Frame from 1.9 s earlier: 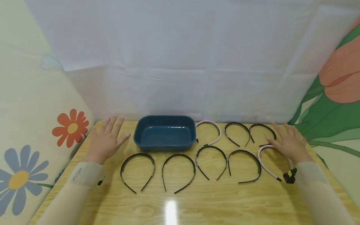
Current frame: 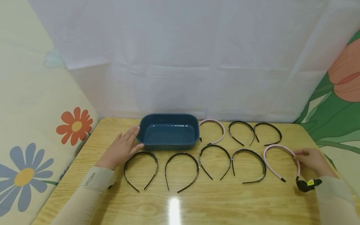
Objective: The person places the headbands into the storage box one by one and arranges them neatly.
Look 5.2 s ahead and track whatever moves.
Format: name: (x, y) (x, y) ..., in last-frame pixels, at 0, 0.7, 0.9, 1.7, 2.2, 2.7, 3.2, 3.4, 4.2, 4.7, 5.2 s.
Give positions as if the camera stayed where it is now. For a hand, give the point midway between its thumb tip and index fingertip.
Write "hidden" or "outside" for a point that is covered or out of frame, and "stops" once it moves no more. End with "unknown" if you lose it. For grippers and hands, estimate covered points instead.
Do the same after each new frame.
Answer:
pink headband: hidden (282, 153) (281, 146) (265, 136) (252, 133) (239, 128) (224, 126) (219, 126) (203, 123) (194, 119) (184, 117)

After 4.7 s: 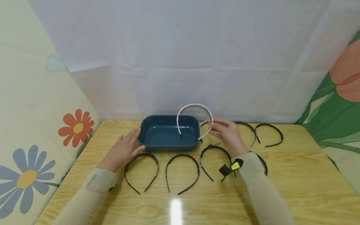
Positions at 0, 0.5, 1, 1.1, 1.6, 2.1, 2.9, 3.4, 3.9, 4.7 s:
pink headband: (195, 121) (185, 119) (175, 123) (174, 124) (170, 128) (170, 130) (168, 133) stops
right hand: (200, 121) (188, 119) (178, 123) (176, 124) (172, 126) (171, 128) (170, 129) (170, 128) (170, 127) (200, 127)

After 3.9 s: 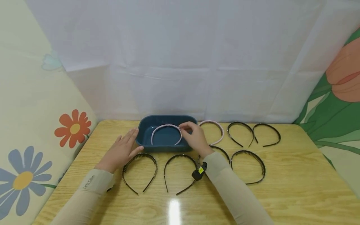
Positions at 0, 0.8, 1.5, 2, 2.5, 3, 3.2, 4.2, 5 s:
right hand: (169, 128) (198, 127) (227, 125) (246, 126) (265, 128) (267, 139) (266, 141) (269, 143) (273, 137)

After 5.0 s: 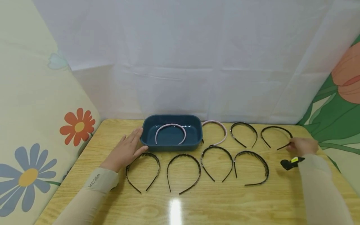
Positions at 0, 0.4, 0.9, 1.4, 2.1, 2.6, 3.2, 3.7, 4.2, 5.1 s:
thin black headband: (277, 136) (277, 135) (276, 132) (276, 127) (264, 121) (253, 119) (241, 117) (228, 120) (217, 122) (200, 124)
right hand: (277, 138) (276, 135) (275, 131) (274, 126) (263, 121) (252, 120) (239, 122) (229, 125) (219, 125) (202, 127)

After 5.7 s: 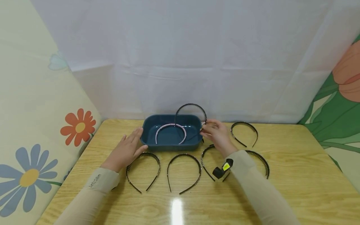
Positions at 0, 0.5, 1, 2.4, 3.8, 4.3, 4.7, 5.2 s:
thin black headband: (191, 121) (185, 123) (185, 127) (180, 132) stops
right hand: (192, 123) (185, 125) (182, 126) (187, 132) (224, 143) (238, 150) (243, 153) (248, 157)

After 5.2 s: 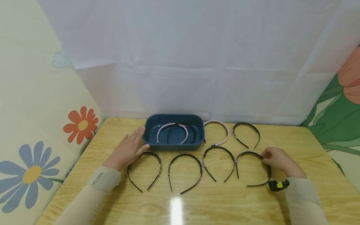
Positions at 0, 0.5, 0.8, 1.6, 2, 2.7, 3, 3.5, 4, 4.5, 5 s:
black toothed headband: (254, 167) (255, 168) (256, 167) (258, 159) (257, 151) (242, 140) (234, 136) (224, 131) (214, 126) (204, 125) (191, 129)
right hand: (249, 158) (251, 156) (250, 153) (253, 142) (256, 137) (243, 133) (237, 133) (229, 132) (217, 126) (208, 125) (196, 128)

